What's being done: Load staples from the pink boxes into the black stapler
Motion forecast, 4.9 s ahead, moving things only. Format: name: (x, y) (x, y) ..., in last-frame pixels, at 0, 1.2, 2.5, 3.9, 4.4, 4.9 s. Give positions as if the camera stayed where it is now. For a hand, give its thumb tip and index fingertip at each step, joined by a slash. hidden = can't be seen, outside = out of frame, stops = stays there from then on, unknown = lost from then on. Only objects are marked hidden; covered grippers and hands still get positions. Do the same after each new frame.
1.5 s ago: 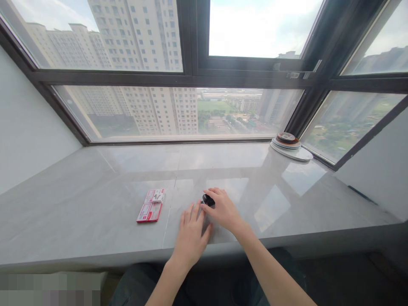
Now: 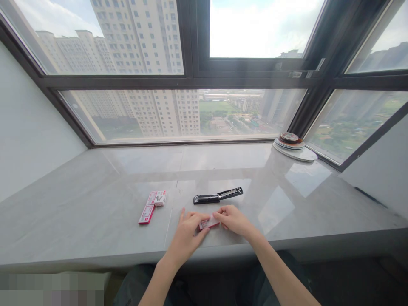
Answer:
black stapler: (218, 196) (218, 196) (218, 200) (211, 207) (218, 202) (226, 208)
pink staple box: (209, 223) (204, 219) (213, 220) (213, 220) (213, 220) (197, 216)
left hand: (207, 229)/(212, 219) (203, 224)/(204, 208) (204, 212)/(201, 207) (204, 215)/(202, 210) (201, 217)/(207, 208) (197, 226)/(200, 203)
right hand: (213, 213)/(217, 221) (208, 218)/(210, 217) (212, 209)/(210, 207) (215, 202)/(218, 200) (221, 202)/(223, 202) (228, 206)/(225, 203)

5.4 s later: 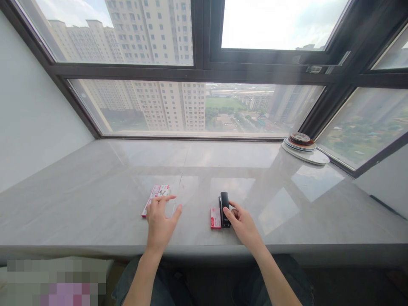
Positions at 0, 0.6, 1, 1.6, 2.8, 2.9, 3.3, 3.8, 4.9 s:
black stapler: (224, 209) (224, 210) (224, 209) (223, 210) (224, 211) (224, 211) (222, 209) (252, 203) (284, 200)
pink staple box: (215, 218) (215, 218) (215, 218) (215, 218) (215, 218) (214, 229) (212, 224) (246, 217) (275, 211)
pink staple box: (147, 210) (184, 219) (216, 217) (214, 220) (214, 220) (215, 225) (213, 221) (246, 214) (276, 208)
pink staple box: (156, 192) (156, 192) (156, 192) (149, 209) (216, 214) (215, 215) (213, 213) (247, 209) (278, 204)
small white staple box: (164, 191) (164, 191) (164, 191) (164, 191) (164, 192) (169, 192) (212, 197) (242, 194) (267, 191)
left hand: (179, 206)/(174, 198) (191, 229)/(184, 211) (227, 235)/(221, 210) (148, 219)/(148, 213) (164, 184)/(162, 184) (171, 185)/(170, 188) (210, 193)/(209, 198) unknown
right hand: (227, 208)/(227, 203) (226, 210)/(226, 205) (225, 211)/(225, 206) (225, 210)/(224, 205) (221, 230)/(228, 205) (219, 232)/(224, 207) (216, 228)/(217, 207) (248, 221)/(248, 212) (227, 218)/(227, 199)

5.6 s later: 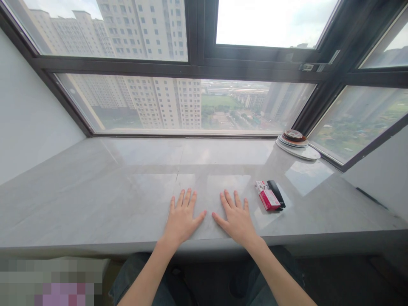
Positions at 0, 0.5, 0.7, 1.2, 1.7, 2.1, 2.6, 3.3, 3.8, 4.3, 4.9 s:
black stapler: (276, 194) (276, 194) (276, 194) (276, 194) (276, 194) (276, 194) (276, 194) (276, 194) (276, 194) (259, 196) (225, 207)
pink staple box: (268, 205) (268, 205) (268, 205) (268, 205) (268, 205) (268, 205) (268, 205) (268, 205) (268, 205) (250, 205) (223, 205)
pink staple box: (269, 201) (269, 201) (269, 201) (269, 201) (269, 201) (269, 201) (269, 201) (269, 201) (269, 201) (251, 202) (204, 203)
pink staple box: (271, 198) (271, 198) (271, 198) (271, 198) (271, 198) (271, 198) (271, 198) (271, 198) (271, 198) (252, 199) (204, 198)
small white staple box: (261, 186) (261, 186) (261, 186) (261, 186) (261, 186) (261, 186) (261, 186) (261, 186) (261, 186) (245, 186) (208, 184)
right hand: (215, 214)/(221, 193) (211, 213)/(223, 193) (212, 213)/(222, 193) (213, 212)/(222, 193) (213, 212)/(219, 193) (213, 212)/(218, 193) (212, 226)/(204, 207) (212, 226)/(203, 212) (239, 198)/(233, 192) (257, 188)/(255, 184) (227, 197)/(230, 192)

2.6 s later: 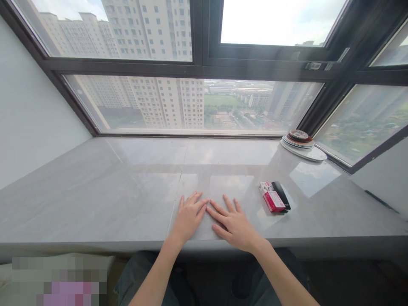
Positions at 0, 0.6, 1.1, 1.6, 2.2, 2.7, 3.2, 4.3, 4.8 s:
black stapler: (281, 196) (281, 196) (281, 196) (263, 197) (229, 208) (230, 210) (229, 211) (224, 199) (229, 200)
pink staple box: (273, 207) (273, 207) (273, 207) (254, 207) (226, 206) (206, 205) (206, 204) (216, 217) (215, 217)
pink staple box: (274, 203) (274, 203) (274, 203) (255, 204) (208, 204) (187, 194) (189, 192) stops
pink staple box: (276, 200) (276, 200) (276, 200) (256, 201) (208, 199) (185, 190) (169, 209) stops
small white staple box: (266, 187) (266, 187) (266, 187) (249, 188) (214, 186) stops
left hand: (205, 207)/(210, 200) (210, 205)/(215, 202) (209, 204)/(212, 197) (209, 201)/(213, 196) (212, 203)/(209, 197) (189, 190)/(185, 186) (203, 206)/(203, 198) (211, 225)/(213, 207) (211, 224)/(211, 214)
right hand: (216, 227)/(208, 208) (215, 227)/(206, 213) (244, 200)/(237, 194) (261, 189)/(259, 186) (231, 199)/(234, 194) (231, 201)/(234, 196) (225, 209)/(232, 199) (244, 182)/(235, 184) (223, 214)/(226, 222)

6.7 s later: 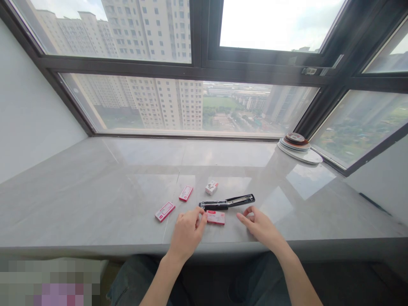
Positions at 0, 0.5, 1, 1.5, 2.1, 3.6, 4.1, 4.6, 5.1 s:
black stapler: (227, 202) (227, 202) (226, 201) (221, 201) (215, 202) (230, 207) (207, 201) (165, 198) (165, 197)
pink staple box: (186, 194) (186, 194) (186, 194) (186, 194) (186, 194) (204, 184) hidden hidden hidden
small white staple box: (212, 187) (212, 187) (212, 187) (212, 187) (212, 187) (214, 184) (201, 191) (159, 189) (159, 189)
left hand: (206, 215)/(206, 218) (207, 218)/(208, 219) (209, 215)/(206, 202) (213, 215)/(208, 206) (222, 223)/(221, 216) (215, 198)/(214, 183) (200, 203)/(202, 193) (158, 198)/(162, 190) (155, 199)/(162, 188)
right hand: (238, 212)/(243, 217) (225, 216)/(228, 224) (244, 204)/(242, 198) (233, 196)/(231, 193) (215, 205)/(219, 201) (228, 202)/(229, 206) (206, 201)/(203, 198) (165, 199)/(164, 198) (171, 197)/(172, 189)

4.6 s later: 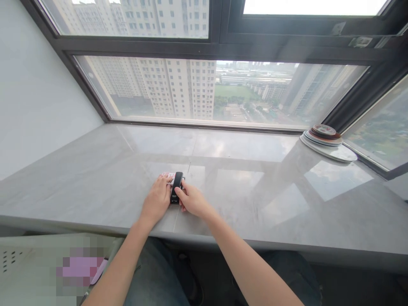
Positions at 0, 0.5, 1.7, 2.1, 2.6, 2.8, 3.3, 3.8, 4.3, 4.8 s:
left hand: (169, 187)/(173, 180) (166, 187)/(173, 177) (208, 205)/(215, 196) (225, 208)/(226, 189) (226, 207)/(226, 189) (226, 207)/(226, 189) (226, 207)/(226, 190) (229, 209)/(225, 189) stops
right hand: (177, 189)/(175, 187) (182, 187)/(183, 179) (237, 208)/(235, 192) (235, 208)/(234, 191) unknown

